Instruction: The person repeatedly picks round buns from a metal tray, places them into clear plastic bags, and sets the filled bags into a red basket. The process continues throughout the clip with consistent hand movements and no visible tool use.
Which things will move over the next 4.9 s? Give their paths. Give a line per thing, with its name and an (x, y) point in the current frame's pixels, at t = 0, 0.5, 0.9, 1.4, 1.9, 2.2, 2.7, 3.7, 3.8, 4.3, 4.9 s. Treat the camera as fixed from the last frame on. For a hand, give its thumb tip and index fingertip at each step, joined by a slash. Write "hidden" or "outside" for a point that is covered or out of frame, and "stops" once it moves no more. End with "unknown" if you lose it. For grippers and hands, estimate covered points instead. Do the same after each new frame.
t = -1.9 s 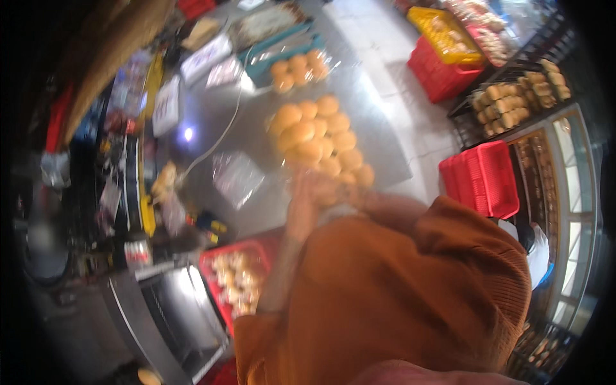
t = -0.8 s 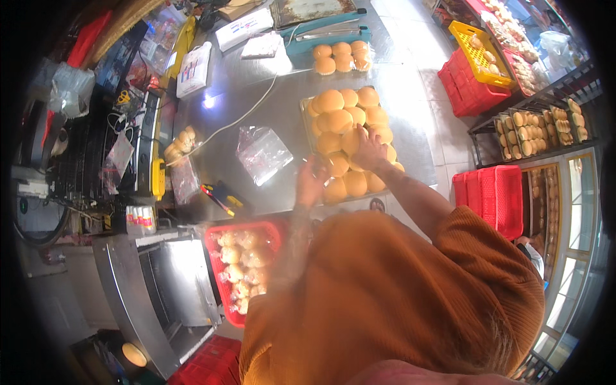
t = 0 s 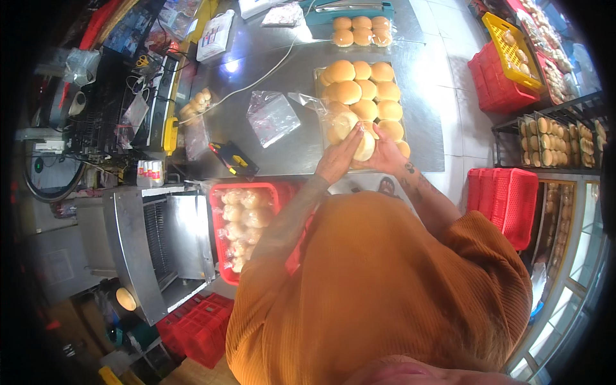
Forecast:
clear plastic bun bag: (325, 116) (344, 123) (345, 125) (344, 126) (344, 125) (349, 122) (367, 111) (297, 145) (287, 142) (262, 161) (254, 190)
pair of round buns: (353, 136) (353, 131) (350, 127) (348, 129) (348, 125) (347, 119) (379, 115) (305, 152) (293, 151) (264, 167) hidden
pair of round buns: (345, 82) (345, 82) (345, 82) (337, 88) (400, 160) (371, 145) (366, 115) (285, 149) (273, 142) (250, 160) hidden
left hand: (349, 155)/(359, 128) (372, 159)/(386, 137) (367, 160)/(384, 139) (360, 162)/(370, 140) (364, 152)/(375, 127) (359, 155)/(377, 129) (360, 125)/(359, 91) (300, 173)/(275, 148) (289, 180)/(270, 153) (251, 173)/(265, 160) (257, 180)/(259, 171)
right hand: (374, 126)/(356, 133) (375, 141)/(373, 145) (386, 114)/(385, 112) (331, 91)/(346, 75) (404, 150)/(396, 138) (384, 146)/(378, 134) (387, 120)/(387, 113) (302, 90)/(298, 107) (287, 94)/(287, 109) (252, 128)/(258, 133) (244, 160)/(250, 166)

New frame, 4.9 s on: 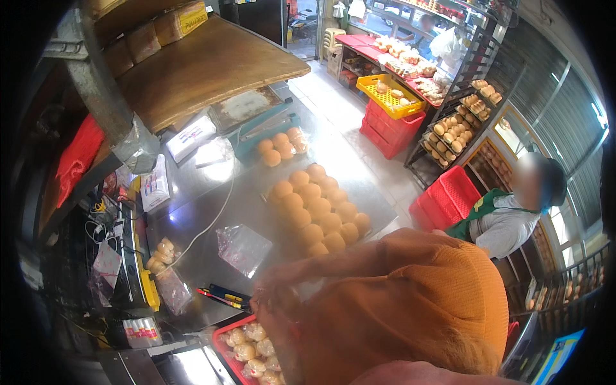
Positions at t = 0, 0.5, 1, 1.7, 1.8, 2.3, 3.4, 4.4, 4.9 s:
clear plastic bun bag: (276, 306) (270, 320) (265, 330) (254, 325) (256, 325) (267, 320) (344, 224) (303, 323) (299, 321)
pair of round buns: hidden hidden (275, 327) (261, 319) (263, 319) (273, 315) hidden hidden hidden
two bags of buns: hidden hidden hidden hidden hidden hidden (346, 340) (281, 373) (278, 372)
left hand: (273, 297)/(269, 290) (276, 311)/(275, 302) (259, 307)/(264, 304) (246, 305)/(247, 304) (248, 306)/(249, 303) (252, 304)/(253, 303) (334, 218)/(325, 216) (285, 366)/outside (282, 356)/(274, 362)
right hand: (258, 282)/(260, 288) (289, 306)/(281, 308) (261, 300)/(261, 297) (251, 295)/(254, 294) (254, 294)/(256, 292) (272, 288)/(274, 287) (333, 206)/(328, 207) (268, 327)/(260, 318) (273, 340)/(260, 333)

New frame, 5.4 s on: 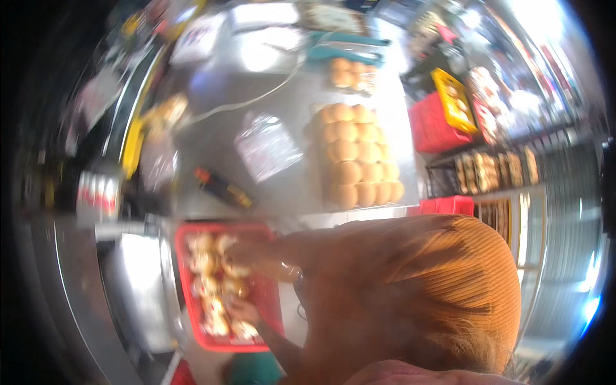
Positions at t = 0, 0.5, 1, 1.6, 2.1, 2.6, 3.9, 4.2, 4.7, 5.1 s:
clear plastic bun bag: (286, 272) (395, 239) (487, 195) (468, 174) hidden hidden hidden (440, 91) (409, 80) (394, 92)
two bags of buns: (237, 298) (261, 279) (437, 166) (451, 116) (432, 93) (355, 90) (338, 93) (349, 91) (371, 81) (357, 84)
two bags of buns: (236, 258) (345, 206) (472, 172) (449, 156) (443, 131) (446, 138) (445, 127) (411, 91) (381, 81) (381, 81)
left hand: (233, 296)/(224, 296) (252, 279)/(235, 277) (395, 157)/(389, 158) (422, 93)/(418, 98) (405, 72)/(404, 77) (329, 74)/(328, 73) (317, 71)/(312, 74) (330, 77)/(320, 79) (383, 105)/(371, 93) (375, 104)/(362, 92)
right hand: (232, 267)/(229, 259) (357, 214)/(348, 214) (470, 171)/(465, 171) (457, 151)/(452, 153) (450, 132)/(447, 135) (452, 136)/(451, 140) (454, 125)/(453, 129) (417, 89)/(414, 90) (400, 79)/(403, 72) (393, 82)/(392, 77)

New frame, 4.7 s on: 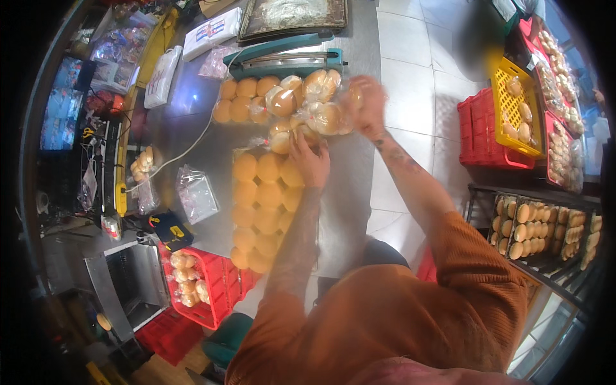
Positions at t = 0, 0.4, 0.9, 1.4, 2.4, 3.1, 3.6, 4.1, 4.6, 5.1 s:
clear plastic bun bag: (354, 101) (357, 113) (363, 110) stops
clear plastic bun bag: hidden hidden hidden hidden (199, 190) (209, 192) (229, 249) (253, 278) (234, 272) (237, 257)
left hand: (322, 142)/(299, 129) (320, 137)/(301, 121) (313, 250)/(317, 241) (196, 282)/(203, 259) (207, 208)/(201, 202) (222, 210)/(215, 197) (219, 247)/(221, 245) (254, 286)/(248, 281) (229, 263)/(225, 254) (223, 262)/(225, 249)
right hand: (350, 96)/(359, 82) (361, 94)/(371, 81) (368, 223)/(366, 216) (206, 275)/(210, 253) (214, 210)/(209, 204) (217, 219)/(219, 215) (241, 257)/(250, 257) (246, 280)/(252, 270) (231, 288)/(229, 280) (235, 263)/(241, 241)

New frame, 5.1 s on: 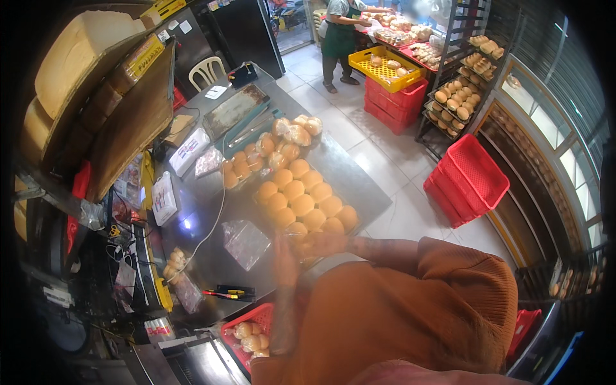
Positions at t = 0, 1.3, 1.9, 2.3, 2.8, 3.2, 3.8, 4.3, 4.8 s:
clear plastic bun bag: (300, 245) (283, 254) (281, 252) (280, 251) (281, 251) (278, 214) (292, 212) (295, 208) (291, 206)
pair of round buns: hidden (339, 225) (340, 221) (351, 221) (365, 222) (341, 220) (325, 219) (297, 209) (293, 206)
left hand: (292, 253)/(286, 232) (333, 251)/(296, 242) (330, 246)/(295, 238) (330, 246)/(294, 239) (327, 244)/(292, 239) (302, 216)/(292, 200) (321, 230)/(325, 206) (329, 228)/(334, 207) (318, 230)/(312, 204)
right hand: (302, 252)/(295, 234) (341, 246)/(335, 219) (347, 236)/(334, 218) (368, 226)/(347, 223) (375, 230)/(357, 219) (345, 215)/(338, 220) (331, 209)/(328, 215) (324, 217)/(325, 216) (335, 244)/(331, 237)

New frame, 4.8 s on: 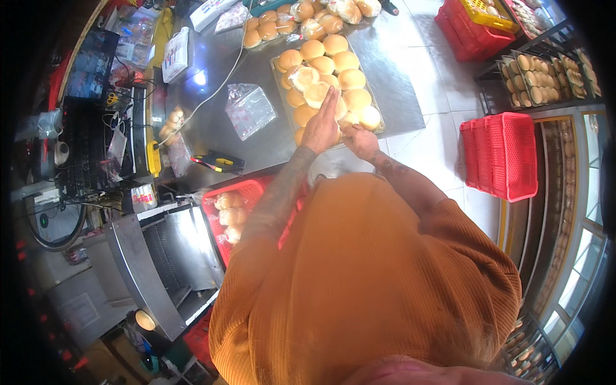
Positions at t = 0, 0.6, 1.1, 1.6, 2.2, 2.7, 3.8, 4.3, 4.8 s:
clear plastic bun bag: (309, 85) (309, 84) (308, 84) (307, 82) (309, 83) (310, 83) (323, 112) (332, 107) (333, 114)
pair of round buns: (311, 86) (310, 86) (309, 85) (308, 83) (311, 82) (310, 84) (327, 116) (337, 120) (341, 121)
pair of round buns: (311, 138) (311, 138) (311, 138) (314, 142) (346, 141) (338, 103) (297, 130) (310, 101) (314, 108)
small torn piece of bread: (348, 125) (358, 303) (375, 369) (375, 369) hidden hidden hidden hidden hidden
left hand: (330, 121)/(333, 90) (327, 117)/(325, 88) (327, 114)/(326, 85) (323, 109)/(321, 81) (319, 106)/(321, 79) (328, 113)/(334, 83) (341, 90)/(334, 80) (329, 140)/(315, 114) (330, 155)/(295, 118)
right hand: (345, 142)/(344, 132) (365, 246)/(354, 239) (339, 154)/(336, 136) (315, 153)/(316, 130) (349, 137)/(349, 133) (342, 119)/(354, 97) (337, 92)/(334, 72) (367, 55)/(333, 66) (356, 69)/(340, 78)

